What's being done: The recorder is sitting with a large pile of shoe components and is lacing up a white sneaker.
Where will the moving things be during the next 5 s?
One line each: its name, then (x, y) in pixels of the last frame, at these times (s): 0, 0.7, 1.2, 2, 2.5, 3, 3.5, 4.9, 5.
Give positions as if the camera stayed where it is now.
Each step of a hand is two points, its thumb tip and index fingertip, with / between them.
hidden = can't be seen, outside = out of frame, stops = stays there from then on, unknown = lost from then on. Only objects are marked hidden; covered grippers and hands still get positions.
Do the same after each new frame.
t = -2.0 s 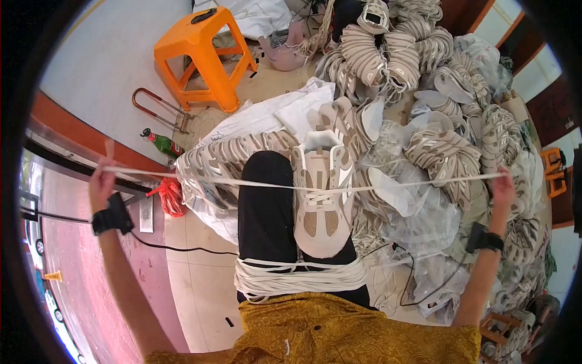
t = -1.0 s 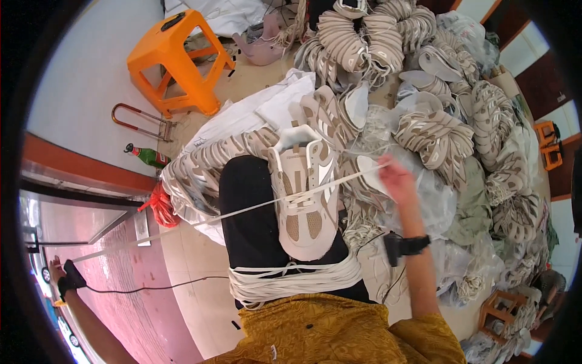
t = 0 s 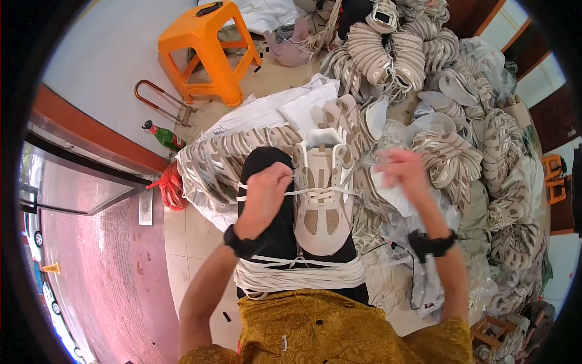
beige and white sneaker: (323, 193) (323, 193) (323, 193) (344, 195) (337, 199) (337, 199) (334, 192) stops
cream flat shoelace: (320, 194) (317, 204) (322, 211) (337, 207) (336, 207) (330, 206) (331, 197) (327, 200) (327, 200)
left hand: (286, 177)/(287, 173) (296, 193)/(297, 191) (305, 205)/(308, 201) (332, 201)/(329, 199) (337, 196)/(337, 195) (310, 178)/(308, 177) (232, 151)/(234, 145) (294, 202)/(296, 192) (298, 206)/(297, 197)
right hand: (391, 163)/(385, 159) (325, 201)/(319, 198) (326, 216)/(323, 213) (353, 207)/(353, 205) (346, 209)/(351, 210) (346, 206)/(344, 186) (402, 181)/(398, 186) (341, 198)/(337, 189) (343, 196)/(339, 189)

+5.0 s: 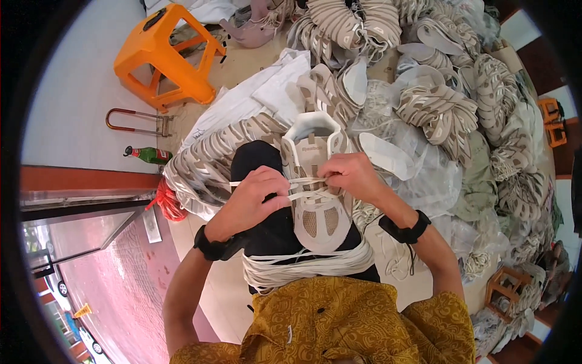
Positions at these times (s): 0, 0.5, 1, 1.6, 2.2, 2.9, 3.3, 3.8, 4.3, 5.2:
left hand: (284, 204)/(281, 196) (290, 203)/(288, 197) (286, 194)/(286, 190) (283, 182)/(285, 170) (294, 193)/(292, 192) (294, 182)/(296, 176) (295, 194)/(298, 186) (294, 193)/(295, 190) (292, 189)/(295, 184) (293, 188)/(299, 182)
right hand: (330, 181)/(325, 175) (346, 172)/(340, 165) (354, 168)/(348, 162) (390, 156)/(388, 152) (371, 159)/(369, 154) (394, 154)/(393, 148) (381, 145)/(379, 139) (341, 178)/(335, 167) (321, 188)/(314, 178) (310, 195)/(297, 163)

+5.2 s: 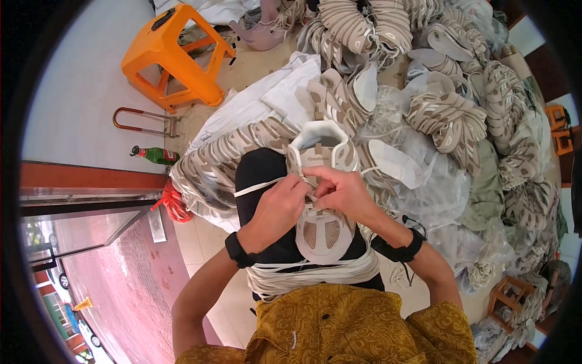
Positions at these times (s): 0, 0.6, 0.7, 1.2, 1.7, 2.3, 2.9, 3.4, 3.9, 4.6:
left hand: (301, 197)/(307, 191) (302, 199)/(304, 194) (303, 197)/(305, 193) (297, 195)/(301, 192) (297, 189)/(301, 188) (288, 184)/(286, 178) (284, 181)/(281, 180) (275, 181)/(273, 180) (215, 177)/(215, 174) (320, 186)/(321, 181)
right hand: (318, 205)/(306, 172) (325, 205)/(309, 179) (326, 205)/(310, 179) (331, 192)/(320, 173) (350, 185)/(337, 173) (360, 159)/(351, 151) (338, 207)/(322, 184) (345, 210)/(350, 203) (347, 189)/(349, 183) (331, 189)/(334, 184)

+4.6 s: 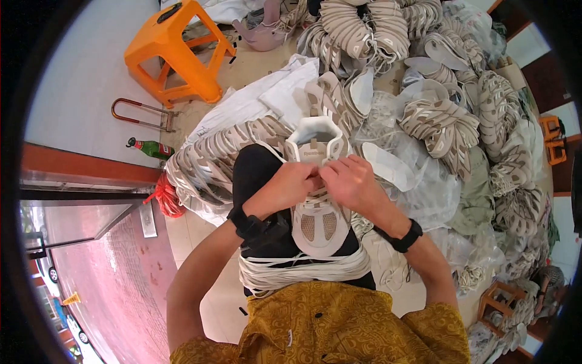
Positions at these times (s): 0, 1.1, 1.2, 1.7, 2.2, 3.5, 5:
left hand: (316, 180)/(317, 176) (270, 173)/(274, 165) (255, 154)/(265, 145) (70, 175)/(71, 169) (121, 163)/(125, 157) (293, 189)/(291, 183) (317, 182)/(312, 181)
right hand: (327, 183)/(330, 178) (496, 133)/(491, 121) (511, 141)/(507, 129) (540, 173)/(539, 166) (484, 140)/(479, 133) (340, 182)/(337, 184) (335, 182)/(331, 167)

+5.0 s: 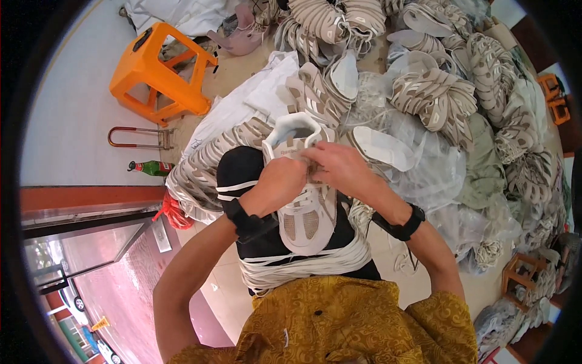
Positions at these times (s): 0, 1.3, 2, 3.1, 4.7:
cream flat shoelace: (305, 193) (310, 182) (301, 183) (295, 183) (232, 243)
left hand: (300, 177)/(296, 176) (191, 156)/(187, 148) (276, 172)/(278, 165) (141, 173)/(139, 171) (59, 113)/(99, 67)
right hand: (316, 174)/(310, 160) (461, 82)/(455, 82) (492, 94)/(486, 94) (485, 103)/(480, 106) outside

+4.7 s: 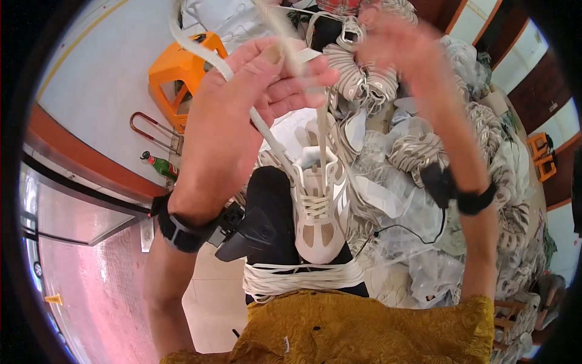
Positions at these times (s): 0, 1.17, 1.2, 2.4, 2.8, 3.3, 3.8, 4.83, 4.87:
cream flat shoelace: (316, 205) (325, 195) (317, 208) (317, 206) (317, 210) (316, 206) (317, 206) (311, 211) (311, 210)
left hand: (269, 47)/(304, 51) (129, 175)/(135, 180) (144, 167)/(151, 172) (308, 222)/(312, 235) (310, 221)/(316, 237) (295, 213)/(303, 203) (312, 186)/(314, 181) (297, 195)/(301, 190) (297, 195)/(300, 190)
right hand: (351, 47)/(348, 20) (506, 176)/(504, 172) (503, 173)/(501, 171) (335, 214)/(332, 189) (327, 237)/(325, 232) (329, 213)/(327, 204) (321, 194)/(324, 191) (319, 197)/(319, 197) (320, 198)/(320, 197)

